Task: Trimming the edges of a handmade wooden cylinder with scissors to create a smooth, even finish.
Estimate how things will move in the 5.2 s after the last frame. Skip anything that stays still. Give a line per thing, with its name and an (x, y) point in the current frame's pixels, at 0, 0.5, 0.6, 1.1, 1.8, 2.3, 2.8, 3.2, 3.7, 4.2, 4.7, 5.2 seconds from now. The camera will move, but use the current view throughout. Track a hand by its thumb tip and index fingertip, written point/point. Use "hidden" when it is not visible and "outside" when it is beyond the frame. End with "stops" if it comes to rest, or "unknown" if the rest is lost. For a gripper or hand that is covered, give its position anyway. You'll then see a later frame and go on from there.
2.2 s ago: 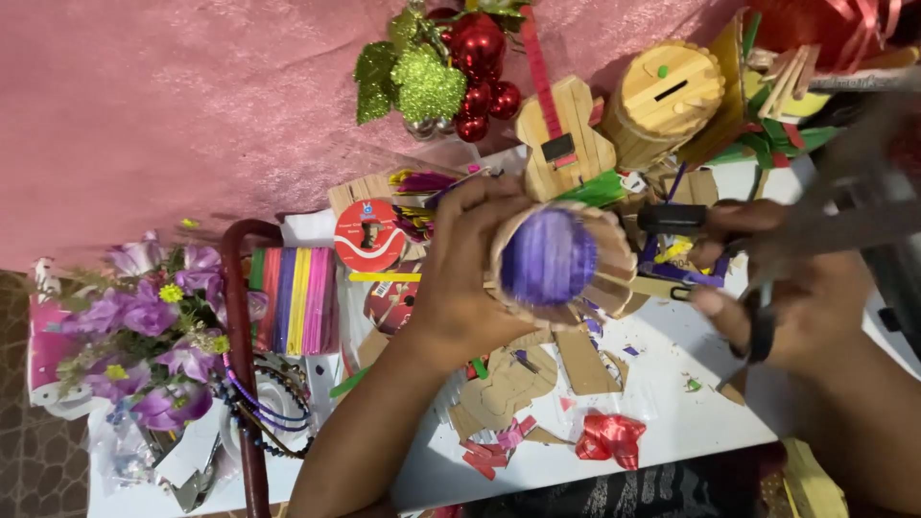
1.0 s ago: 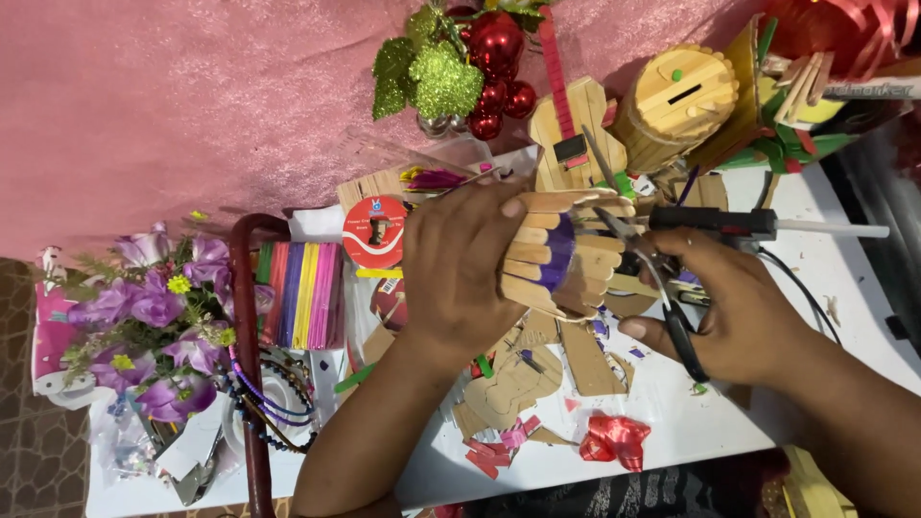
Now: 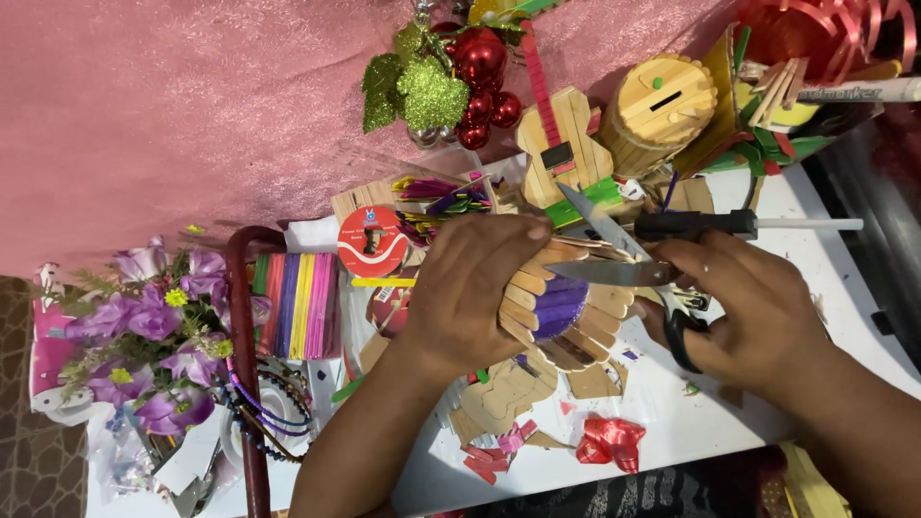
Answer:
popsicle-stick cylinder with purple base: (561, 302) (554, 311) (552, 312) (553, 325) (545, 326) (543, 324) (539, 335) (545, 338) (539, 331) (540, 337) (537, 334) (536, 341)
black-handled scissors: (655, 272) (650, 283) (648, 283) (647, 297) (644, 288) (637, 291) (637, 297) (632, 301) (639, 282) (632, 302) (639, 283) (624, 305)
left hand: (573, 316)/(542, 235) (555, 344)/(549, 245) (554, 356)/(550, 242) (550, 368)/(560, 261) (529, 377)/(561, 265) (517, 373)/(556, 267) (522, 386)/(552, 281) (518, 385)/(567, 287) (514, 397)/(541, 261) (518, 394)/(557, 282) (501, 397)/(538, 269) (490, 393)/(543, 289)
right hand: (645, 304)/(659, 252) (636, 323)/(647, 257) (643, 310)/(652, 260) (644, 337)/(646, 264) (639, 343)/(640, 260) (637, 332)/(635, 271) (700, 333)/(648, 278) (644, 326)/(632, 282) (640, 336)/(636, 277) (638, 343)/(630, 288) (646, 345)/(641, 272) (636, 371)/(615, 286)

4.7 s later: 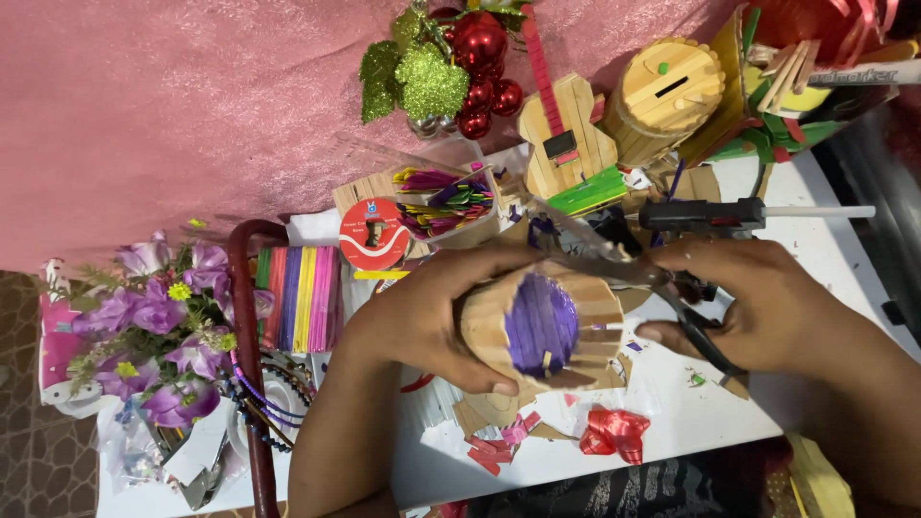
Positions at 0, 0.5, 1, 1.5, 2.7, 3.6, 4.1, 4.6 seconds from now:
popsicle-stick cylinder with purple base: (541, 325) (540, 333) (547, 356) (553, 280) (557, 293) (548, 346) (556, 266) (550, 314)
black-handled scissors: (645, 273) (629, 296) (628, 302) (647, 254) (641, 264) (631, 295) (644, 246) (642, 275)
left hand: (504, 389)/(541, 260) (493, 385)/(546, 280) (499, 409)/(571, 312) (540, 359)/(537, 222) (535, 353)/(549, 236) (520, 389)/(566, 294) (558, 328)/(539, 208) (524, 367)/(550, 252)
right hand: (651, 336)/(647, 262) (641, 363)/(620, 277) (637, 341)/(621, 306) (656, 303)/(657, 251) (641, 323)/(639, 246) (644, 323)/(634, 275) (657, 304)/(656, 244) (653, 313)/(647, 263)

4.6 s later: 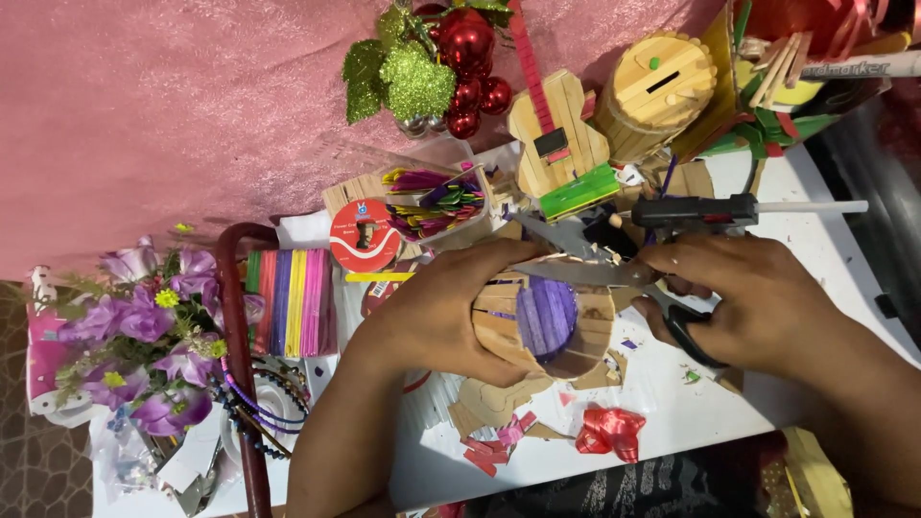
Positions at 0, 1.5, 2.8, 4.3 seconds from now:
left hand: (517, 371)/(542, 254) (522, 374)/(551, 261) (529, 370)/(556, 260) (532, 394)/(561, 276)
right hand: (648, 313)/(641, 263) (656, 319)/(642, 268) (650, 315)/(640, 268) (636, 328)/(636, 268)

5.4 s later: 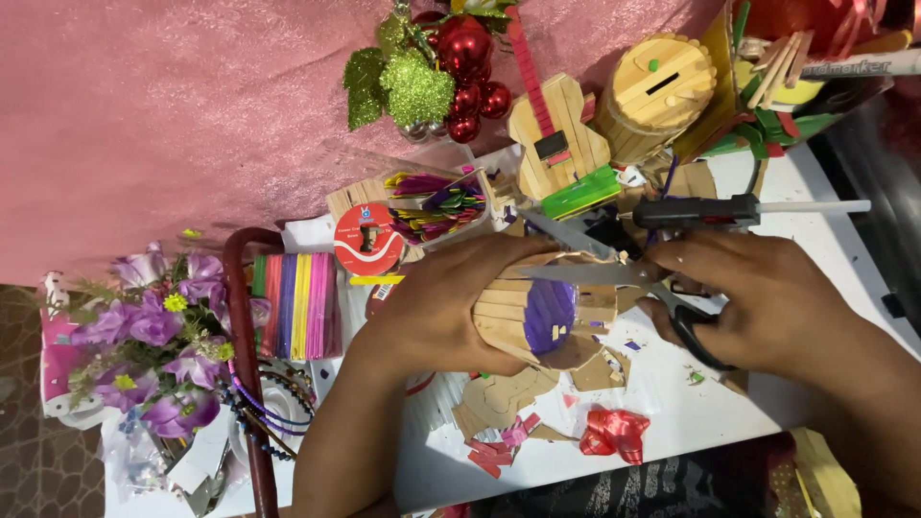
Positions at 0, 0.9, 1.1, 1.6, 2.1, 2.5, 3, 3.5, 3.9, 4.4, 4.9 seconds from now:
popsicle-stick cylinder with purple base: (544, 312) (559, 260) (559, 286) (547, 320) (552, 273) (555, 315) (551, 346) (553, 285) (560, 317) (557, 324) (544, 289)
black-handled scissors: (639, 273) (646, 242) (641, 259) (636, 281) (646, 251) (639, 279) (645, 297) (648, 255) (645, 279) (636, 283) (644, 261)
left hand: (520, 358)/(551, 249) (564, 358)/(533, 194) (545, 340)/(547, 227) (522, 372)/(551, 258) (535, 337)/(534, 212) (539, 362)/(552, 248) (528, 393)/(564, 284) (534, 354)/(535, 213) (541, 362)/(561, 248) (534, 367)/(564, 264) (526, 356)/(538, 227)
right hand: (655, 312)/(651, 257) (655, 297)/(661, 236) (645, 319)/(644, 242) (646, 329)/(638, 263) (658, 303)/(664, 246) (644, 332)/(639, 254) (647, 339)/(636, 277) (658, 305)/(662, 255) (648, 332)/(645, 258) (642, 337)/(639, 269) (651, 315)/(658, 258)

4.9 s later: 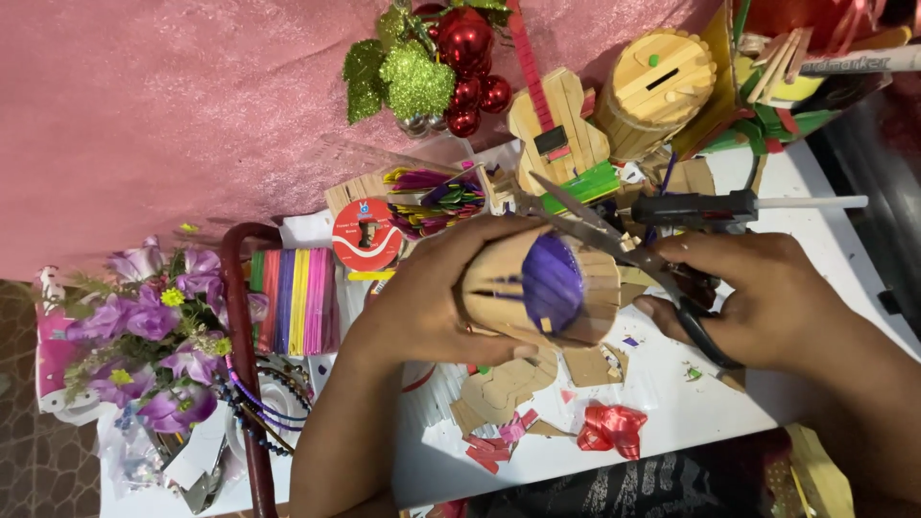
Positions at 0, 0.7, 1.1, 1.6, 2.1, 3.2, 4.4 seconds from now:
popsicle-stick cylinder with purple base: (543, 285) (541, 330) (546, 341) (557, 268) (548, 311) (553, 319) (551, 324)
black-handled scissors: (642, 258) (639, 282) (632, 296) (646, 246) (642, 274) (639, 284) (637, 283)
left hand: (524, 352)/(537, 223) (525, 384)/(553, 269) (513, 407)/(559, 294) (546, 329)/(537, 207) (526, 364)/(548, 242) (524, 382)/(559, 257) (522, 395)/(564, 278)
right hand: (649, 311)/(656, 254) (648, 315)/(644, 273) (644, 334)/(632, 284) (647, 304)/(655, 240) (653, 311)/(649, 263) (645, 332)/(642, 276) (639, 331)/(638, 276)

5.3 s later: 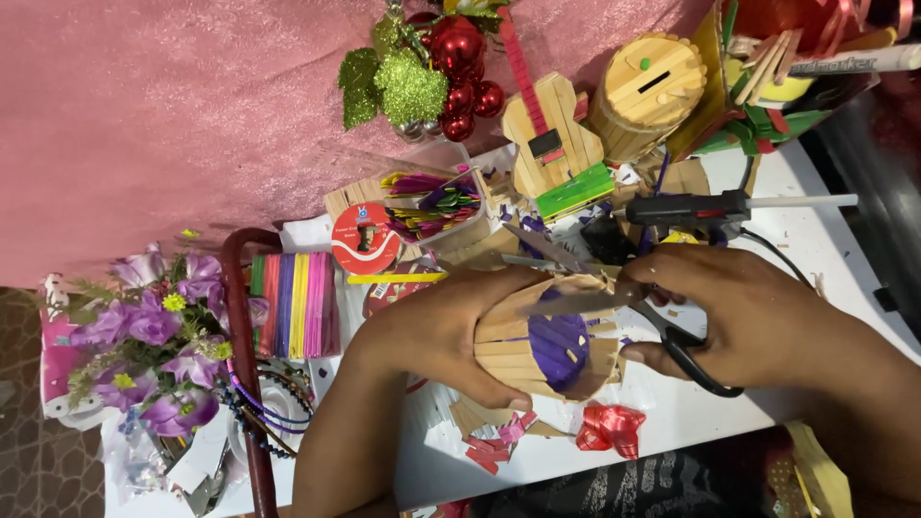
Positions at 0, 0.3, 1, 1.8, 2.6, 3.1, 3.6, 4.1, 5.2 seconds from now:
popsicle-stick cylinder with purple base: (547, 338) (545, 282) (544, 304) (537, 324) (545, 291) (541, 317) (542, 321) (561, 292) (560, 277)
black-handled scissors: (627, 295) (641, 260) (638, 268) (629, 285) (643, 264) (640, 277) (636, 281) (638, 261) (643, 252)
left hand: (515, 406)/(554, 292) (520, 359)/(534, 226) (525, 368)/(542, 242) (516, 395)/(564, 271) (527, 355)/(527, 232) (515, 377)/(541, 260) (518, 393)/(548, 273) (545, 347)/(551, 232) (552, 334)/(539, 216)
right hand: (633, 355)/(626, 284) (635, 319)/(636, 258) (639, 317)/(645, 259) (635, 335)/(630, 280) (648, 314)/(649, 255) (642, 326)/(645, 268) (641, 332)/(643, 273) (640, 322)/(646, 243) (639, 316)/(651, 242)

